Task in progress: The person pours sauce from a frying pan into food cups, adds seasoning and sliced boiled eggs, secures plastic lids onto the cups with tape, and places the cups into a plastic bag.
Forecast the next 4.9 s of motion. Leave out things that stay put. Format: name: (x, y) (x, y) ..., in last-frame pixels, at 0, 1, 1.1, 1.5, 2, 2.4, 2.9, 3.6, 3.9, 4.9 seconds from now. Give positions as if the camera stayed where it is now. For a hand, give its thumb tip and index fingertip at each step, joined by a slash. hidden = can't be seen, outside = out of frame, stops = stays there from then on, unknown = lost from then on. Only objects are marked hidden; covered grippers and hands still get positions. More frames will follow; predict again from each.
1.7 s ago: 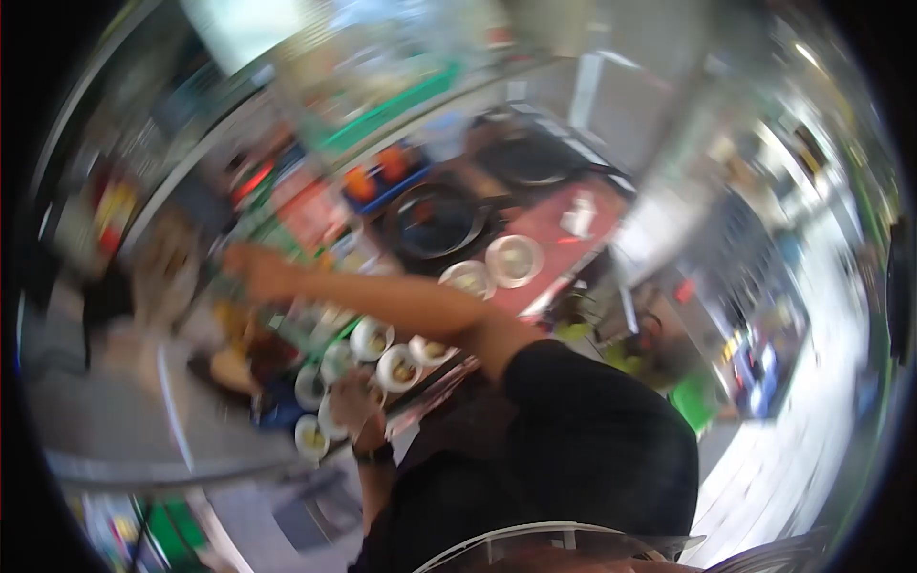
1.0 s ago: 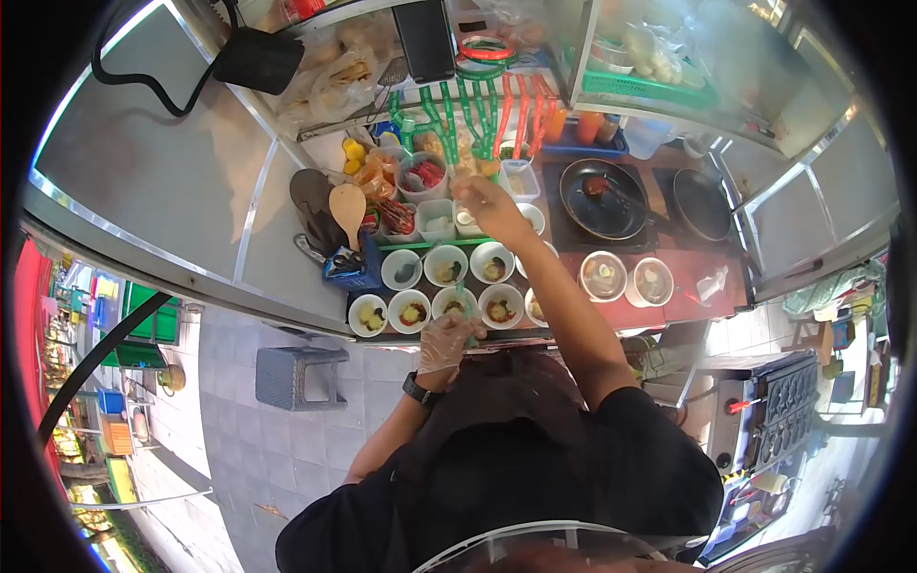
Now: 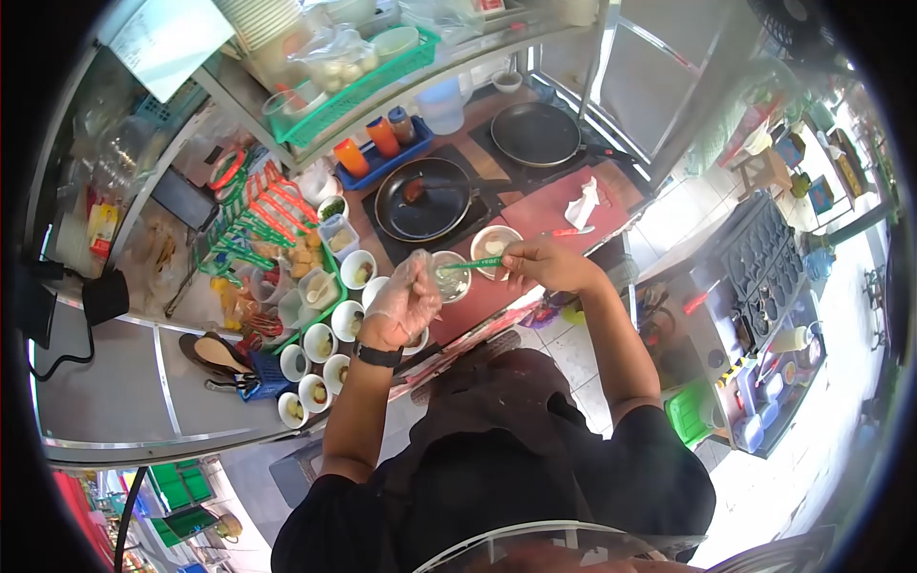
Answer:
green tape strip: (471, 264) (499, 248) stops
green tape strip: hidden hidden hidden hidden hidden hidden hidden (206, 275) (253, 287) (448, 234)
left hand: (411, 257)/(421, 258) (428, 240)/(451, 237) (427, 239)/(448, 236) (432, 236)/(450, 239) (433, 204)/(438, 213) (476, 216)/(472, 227) (395, 244)/(394, 233) (310, 358)/(315, 356) (300, 354)/(309, 351) (406, 287)/(457, 257)
right hand: (504, 259)/(501, 272) (534, 256)/(533, 251) (534, 256)/(534, 251) (529, 256)/(532, 250) (550, 251)/(550, 241) (526, 267)/(524, 244) (413, 257)/(394, 240) (218, 269)/(225, 276) (268, 298)/(274, 302) (489, 221)/(493, 226)

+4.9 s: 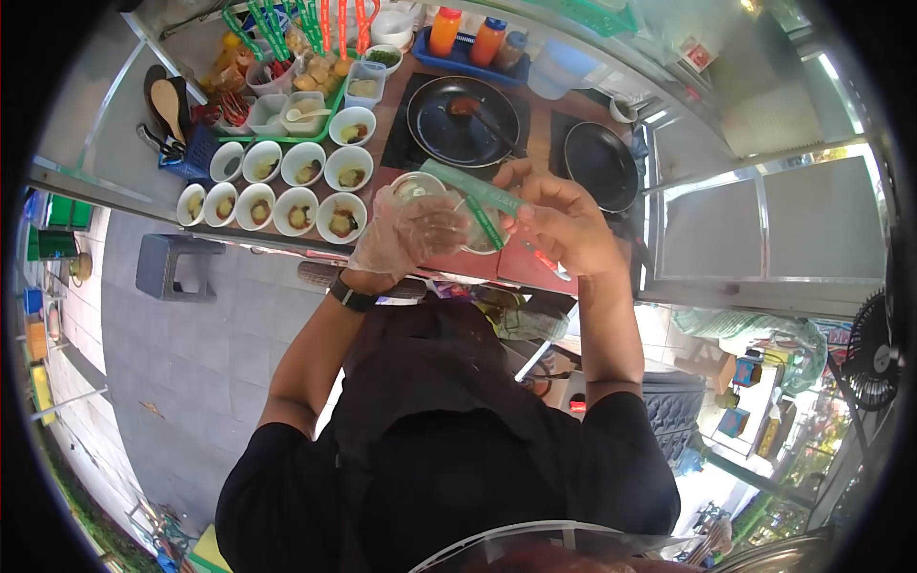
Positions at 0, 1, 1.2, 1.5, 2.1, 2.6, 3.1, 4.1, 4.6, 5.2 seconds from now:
green tape strip: (473, 186) (505, 236) (500, 233) (484, 228) (473, 225) (485, 220) (475, 223) stops
red tape strip: (369, 0) (369, 0) (369, 0) (369, 0) (369, 0) (369, 0) (369, 0) outside (310, 103) (417, 192)
left hand: (381, 188)/(451, 203) (492, 253)/(491, 246) (475, 258)/(473, 251) (451, 245)/(450, 242) (434, 249)/(423, 240) (467, 255)/(456, 254) (436, 255)/(431, 260) (336, 246)/(332, 251) (271, 104)/(328, 126) (404, 144)/(405, 142)
right hand: (522, 214)/(519, 221) (548, 209)/(537, 213) (545, 202)/(530, 204) (518, 204)/(518, 198) (520, 206)/(531, 198) (513, 214)/(513, 188) (476, 133)/(484, 116) outside (320, 120)/(314, 89) (429, 236)/(430, 235)

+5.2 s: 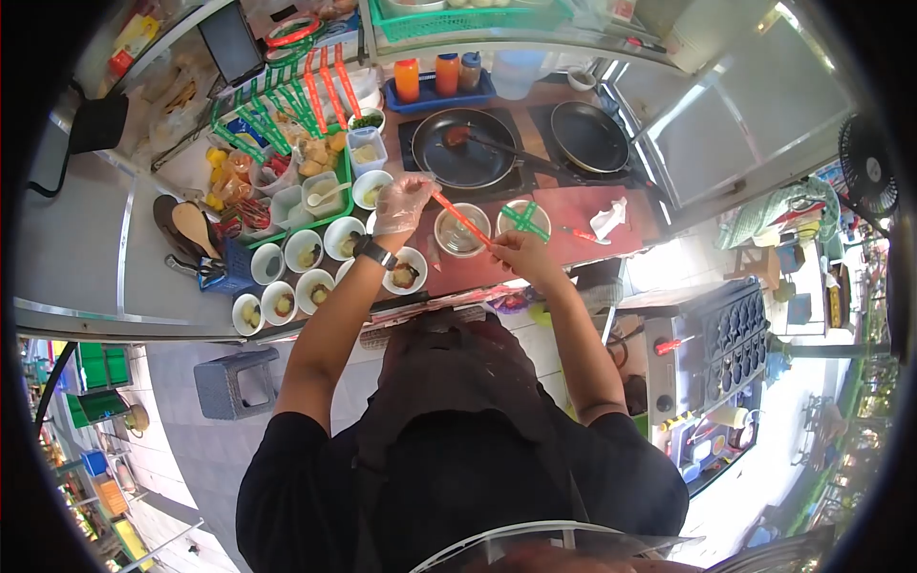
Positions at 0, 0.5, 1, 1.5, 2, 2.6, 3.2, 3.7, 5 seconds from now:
red tape strip: (347, 83) (347, 83) (347, 83) (347, 83) (347, 83) (305, 50) (417, 230) (463, 222) (465, 229)
left hand: (433, 186)/(431, 184) (431, 202)/(431, 190) (444, 220)/(449, 200) (371, 234)/(384, 206) (364, 260)/(366, 237) (381, 252)/(376, 238) (330, 238)/(388, 228) (436, 249)/(430, 245) (459, 281)/(456, 282)
right hand: (489, 252)/(488, 252) (495, 272)/(502, 266) (485, 289)/(484, 288) (347, 111)/(350, 93) (346, 108)/(366, 81) (305, 58)/(310, 73) (458, 196)/(470, 196) (483, 196)/(479, 196) (567, 45)/(562, 37)

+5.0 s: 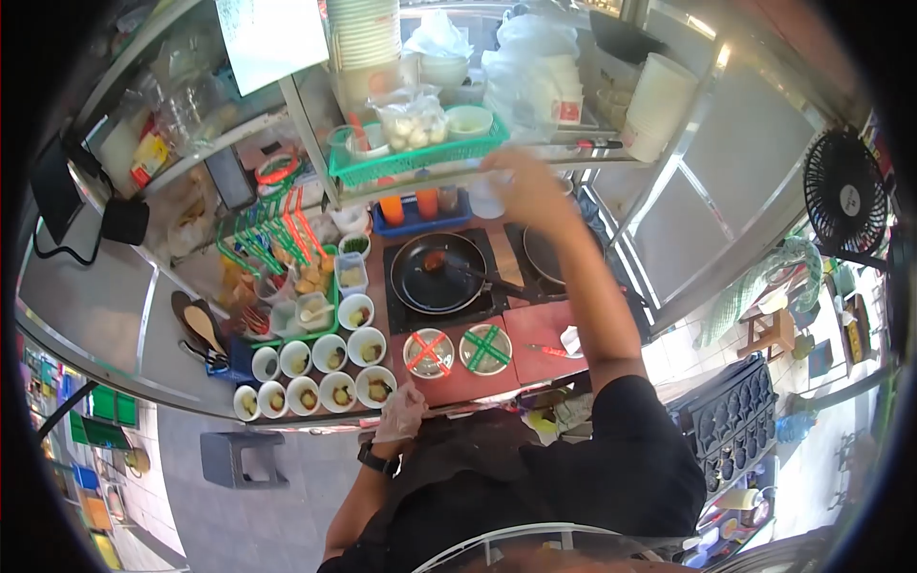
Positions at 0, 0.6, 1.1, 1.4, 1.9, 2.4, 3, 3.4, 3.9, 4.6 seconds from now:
clear plastic bag: (527, 79) (527, 68) (358, 276) (355, 277) (345, 338) (362, 383) (356, 426) (356, 423) (364, 424) (410, 402)
left hand: (419, 400)/(417, 400) (414, 396)/(412, 386) (309, 307)/(357, 250) (386, 295)/(392, 270) (384, 356)/(375, 291) (378, 381)/(381, 312) (372, 388)/(374, 332) (376, 387)/(382, 378) (370, 365)/(369, 365) (429, 395)/(408, 382)
right hand: (489, 178)/(486, 170) (540, 108)/(549, 89) (420, 254)/(386, 171) (438, 286)/(421, 234) (402, 338)/(407, 307) (389, 390)/(385, 331) (372, 402)/(390, 363) (407, 409)/(398, 373) (419, 432)/(408, 364) (425, 401)/(425, 361)

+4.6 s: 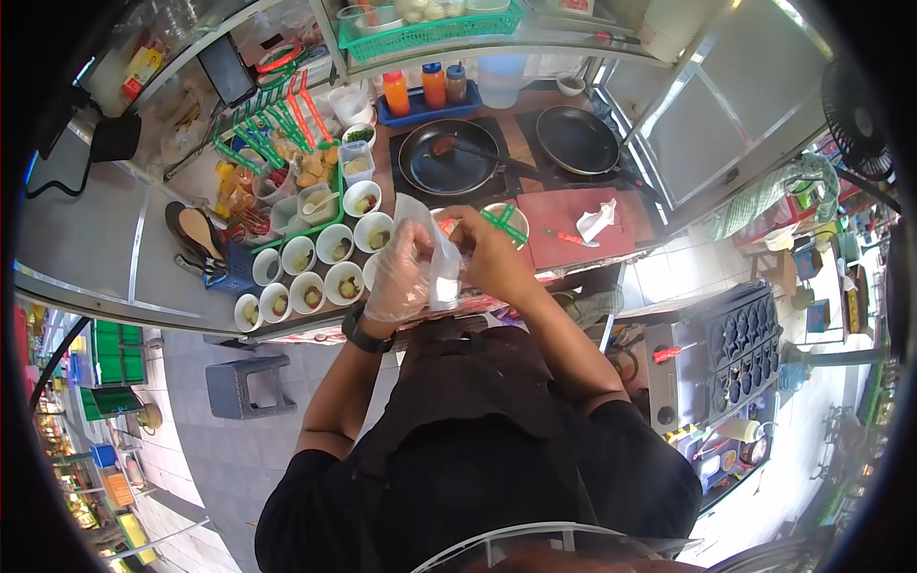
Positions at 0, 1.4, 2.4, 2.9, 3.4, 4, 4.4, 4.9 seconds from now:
lidded white food cup: (504, 225) (504, 225) (507, 210) (514, 236) (523, 247) stops
lidded white food cup: (447, 225) (447, 225) (447, 225) (447, 225) (435, 240) (463, 222) (511, 236) (521, 228)
green tape strip: (504, 218) (504, 218) (504, 222) (506, 249) (508, 245) (510, 241) hidden hidden
red tape strip: (437, 231) (437, 231) (437, 231) (437, 231) (429, 240) (449, 221) (482, 222) (520, 224)
clear plastic bag: (433, 255) (449, 252) (525, 264) (506, 255) (514, 244) (519, 251) (507, 258) (520, 251)
left hand: (448, 263)/(425, 248) (427, 276)/(436, 261) (514, 279)/(507, 245) (515, 261)/(514, 224) (495, 265)/(494, 248) (500, 257)/(493, 240) (489, 240)/(486, 222) (515, 265)/(493, 206)
right hand: (443, 269)/(444, 223) (487, 259)/(481, 243) (521, 238)/(479, 188) (521, 264)/(489, 223) (449, 267)/(417, 222) (483, 241)/(439, 216) (529, 250)/(484, 225) (559, 254)/(519, 186)

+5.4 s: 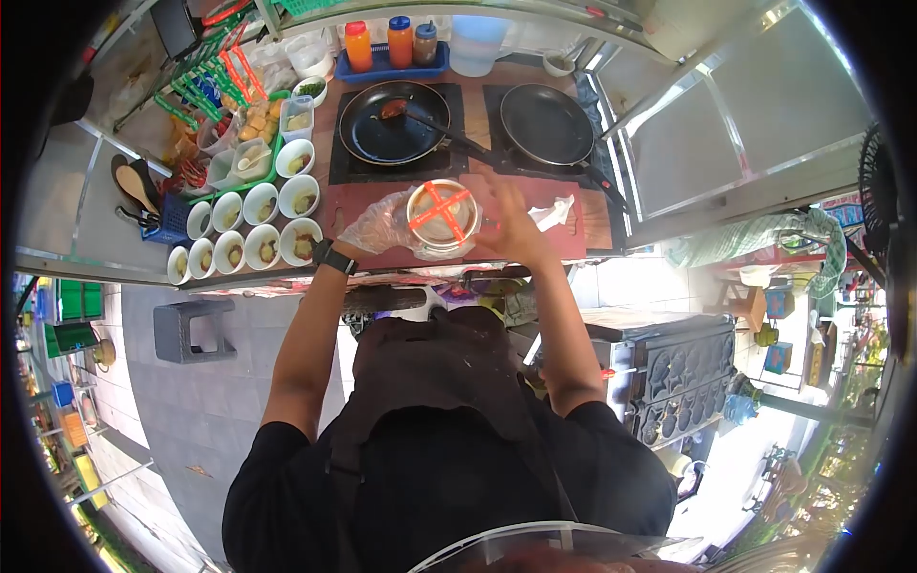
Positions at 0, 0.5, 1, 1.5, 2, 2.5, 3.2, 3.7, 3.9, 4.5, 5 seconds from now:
clear plastic bag: (437, 241) (441, 237) (432, 235) (437, 232) (446, 233) (450, 229) (448, 226) (445, 227) (448, 228) (452, 224) (448, 233)
left hand: (421, 248)/(417, 191) (431, 239)/(430, 200) (396, 204)/(402, 200) (388, 217)/(384, 209) (392, 212)/(398, 207) (414, 182)/(418, 175) (434, 207)/(431, 161) (435, 207)/(432, 199) (431, 211)/(428, 209) (423, 217)/(419, 218) (437, 205)/(433, 202)
right hand: (474, 239)/(481, 172) (493, 215)/(488, 205) (453, 217)/(450, 198) (478, 197)/(482, 174) (466, 207)/(482, 189) (467, 189)/(474, 166) (446, 179)/(451, 171) (449, 193)/(443, 188) (461, 206)/(458, 197) (482, 203)/(473, 198) (453, 222)/(450, 213)

